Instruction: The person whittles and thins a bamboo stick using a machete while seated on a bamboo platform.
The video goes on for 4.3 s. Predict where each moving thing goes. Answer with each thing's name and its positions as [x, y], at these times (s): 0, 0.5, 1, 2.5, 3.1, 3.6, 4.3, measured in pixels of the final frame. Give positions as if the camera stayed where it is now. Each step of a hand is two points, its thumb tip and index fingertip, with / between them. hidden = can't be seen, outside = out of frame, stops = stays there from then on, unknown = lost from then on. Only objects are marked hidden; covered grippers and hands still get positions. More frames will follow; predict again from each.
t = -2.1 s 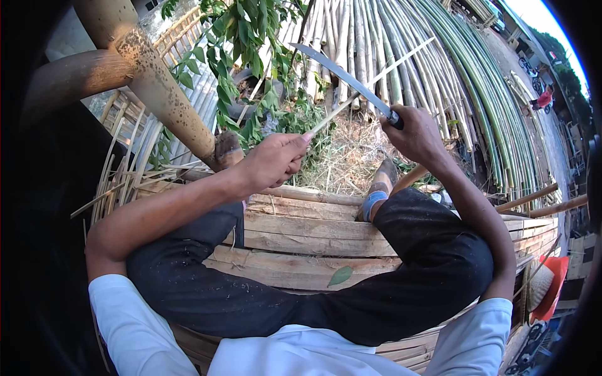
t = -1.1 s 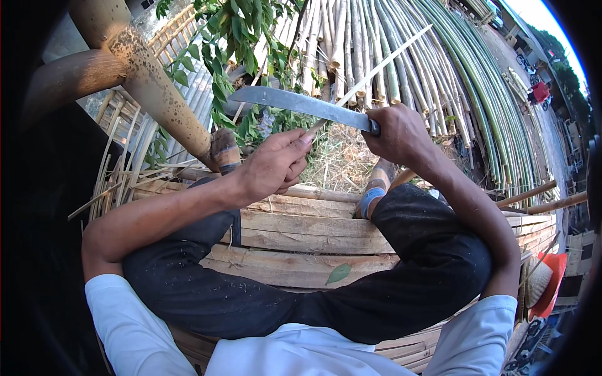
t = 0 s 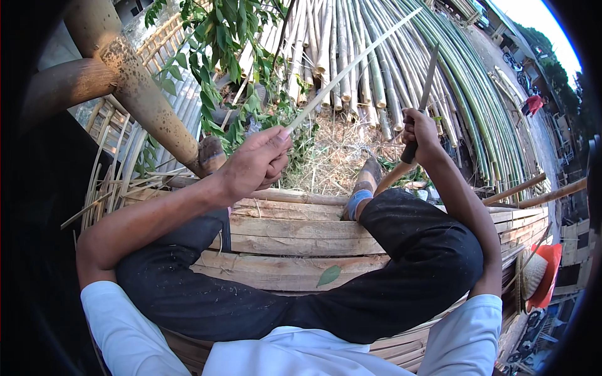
machete with dark handle: [425, 96] [403, 71] [400, 34] [264, 80] [287, 77] [359, 34] [285, 84]
thin bamboo stick: [337, 79] [340, 79] [364, 90] [330, 42] [317, 42] [301, 46] [323, 64]
left hand: [288, 129]/[281, 153] [285, 131]/[283, 151] [316, 149]/[305, 160] [289, 84]/[290, 111] [276, 80]/[274, 110] [262, 80]/[261, 109] [277, 95]/[259, 128]
right hand: [406, 108]/[410, 118] [380, 90]/[373, 100] [359, 77]/[356, 90] [312, 111]/[353, 96] [332, 104]/[371, 97] [386, 70]/[399, 94] [332, 110]/[363, 109]

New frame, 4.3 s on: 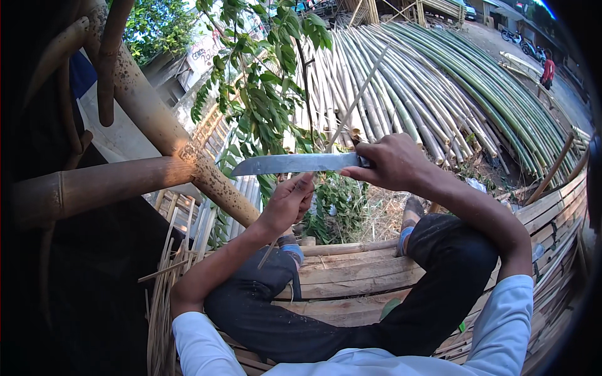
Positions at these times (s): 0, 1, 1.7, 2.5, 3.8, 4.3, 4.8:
machete with dark handle: [312, 163] [346, 127] [414, 98] [416, 83] [325, 169] [304, 187] [315, 182]
thin bamboo stick: [331, 143] [315, 147] [323, 153] [320, 155] [337, 157] [334, 158] [332, 163]
left hand: [308, 172]/[303, 195] [297, 172]/[295, 194] [302, 176]/[300, 199] [303, 179]/[301, 193] [311, 187]/[311, 194] [316, 191]/[319, 199] [318, 184]/[318, 199]
right hand: [345, 172]/[370, 163] [375, 144]/[402, 149] [417, 108]/[418, 139] [422, 102]/[419, 132] [356, 181]/[381, 174] [334, 196]/[359, 185] [346, 188]/[371, 175]

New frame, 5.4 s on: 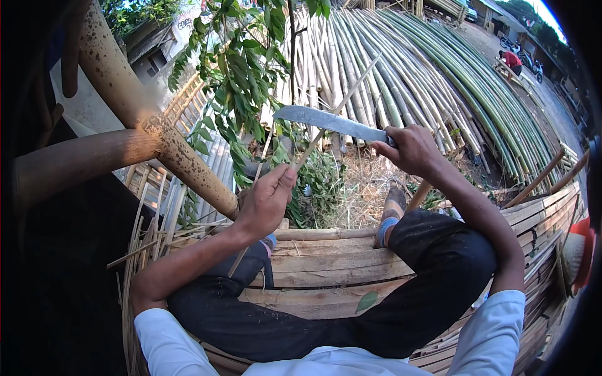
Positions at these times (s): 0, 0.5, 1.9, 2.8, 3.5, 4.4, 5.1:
machete with dark handle: [340, 125] [420, 100] [366, 112] [365, 82] [291, 174] [371, 89] [387, 79]
thin bamboo stick: [309, 150] [315, 157] [313, 159] [333, 146] [335, 137] [321, 158] [336, 162]
left hand: [291, 167]/[289, 188] [294, 178]/[290, 196] [296, 175]/[289, 191] [320, 179]/[317, 192] [308, 174]/[302, 197] [300, 174]/[293, 200] [314, 175]/[310, 208]
right hand: [370, 144]/[392, 147] [421, 105]/[424, 135] [386, 135]/[402, 144] [343, 128]/[344, 138] [330, 187]/[354, 167] [382, 119]/[400, 140] [365, 103]/[365, 114]

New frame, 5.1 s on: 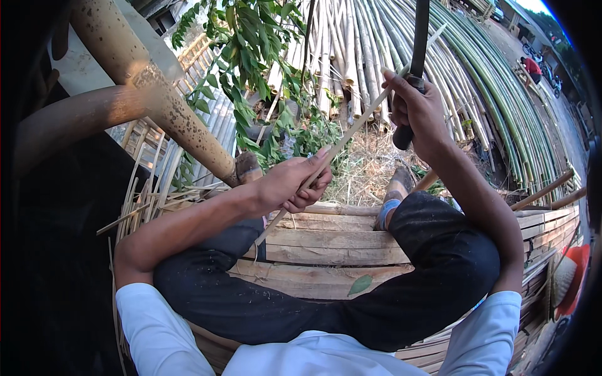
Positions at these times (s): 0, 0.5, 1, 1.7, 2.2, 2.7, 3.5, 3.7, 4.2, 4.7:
machete with dark handle: [420, 52] [463, 71] [448, 47] [273, 120] [258, 104] [265, 91] [320, 78] [334, 76] [437, 46] [285, 99]
thin bamboo stick: [350, 133] [371, 124] [338, 107] [369, 51] [335, 15] [358, 18] [354, 28] [355, 28] [346, 32] [364, 36]
left hand: [323, 145]/[315, 182] [313, 155]/[306, 177] [270, 140]/[269, 155] [278, 114]/[285, 122] [281, 91]/[286, 101] [307, 92]/[293, 117] [300, 89]/[290, 123] [297, 92]/[288, 125] [289, 102]/[286, 129] [310, 107]/[309, 118]
right hand: [391, 73]/[389, 85] [438, 74]/[429, 84] [421, 95]/[423, 73] [334, 129]/[322, 93] [325, 113]/[339, 106] [340, 107]/[349, 103] [384, 97]/[388, 96] [393, 94]/[399, 96] [417, 79]/[421, 94] [351, 121]/[359, 119]

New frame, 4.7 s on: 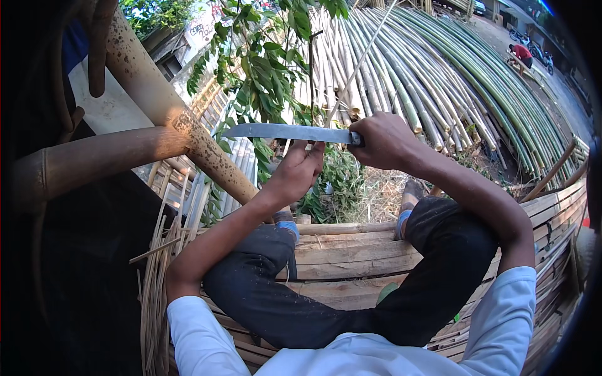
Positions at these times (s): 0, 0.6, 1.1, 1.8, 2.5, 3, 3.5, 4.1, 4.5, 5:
machete with dark handle: [301, 133] [320, 123] [444, 93] [375, 49] [299, 133] [332, 92] [324, 100] [330, 115] [440, 85] [310, 123]
thin bamboo stick: [354, 73] [357, 77] [351, 76] [347, 85] [345, 72] [338, 77] [356, 80] [354, 85] [370, 87] [365, 83]
left hand: [322, 137]/[323, 146] [322, 138]/[317, 144] [320, 139]/[320, 153] [325, 144]/[329, 160] [313, 133]/[315, 160] [311, 137]/[312, 162] [321, 136]/[324, 159] [320, 142]/[321, 164] [325, 145]/[327, 166] [326, 146]/[331, 165]
right hand: [356, 144]/[363, 142] [376, 134]/[380, 132] [426, 102]/[429, 110] [352, 68]/[354, 78] [356, 134]/[361, 128] [380, 110]/[390, 116] [368, 120]/[378, 125] [379, 121]/[384, 122] [423, 92]/[426, 102] [367, 130]/[373, 128]

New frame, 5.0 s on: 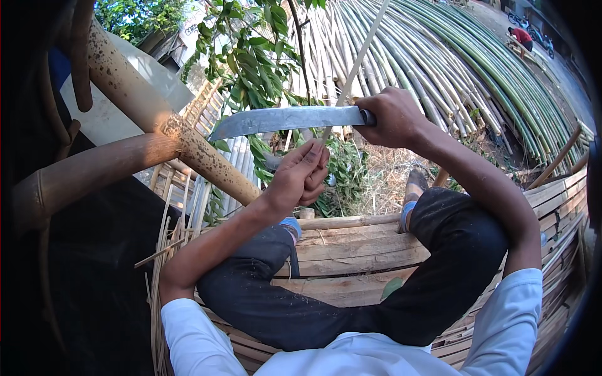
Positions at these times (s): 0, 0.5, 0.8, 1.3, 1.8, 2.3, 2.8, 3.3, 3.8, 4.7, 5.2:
machete with dark handle: [301, 117] [360, 66] [442, 60] [369, 55] [293, 139] [304, 113] [328, 98] [312, 137] [425, 70] [327, 71] [333, 58]
thin bamboo stick: [354, 70] [347, 80] [349, 77] [359, 88] [346, 79] [343, 79] [342, 81] [338, 82] [346, 82] [348, 106] [340, 110]
left hand: [316, 141]/[322, 161] [312, 146]/[316, 167] [316, 141]/[328, 156] [331, 149]/[338, 164] [323, 141]/[330, 151] [318, 142]/[323, 156] [315, 136]/[322, 152] [315, 139]/[317, 160] [320, 140]/[324, 159] [348, 164]/[343, 167] [353, 174]/[346, 176]
right hand: [361, 120]/[368, 117] [398, 91]/[405, 100] [419, 65]/[418, 78] [352, 87]/[350, 101] [353, 142]/[357, 139] [367, 123]/[375, 123] [375, 120]/[383, 124] [369, 134]/[370, 129] [408, 85]/[416, 96] [337, 125]/[347, 132] [334, 116]/[338, 125]

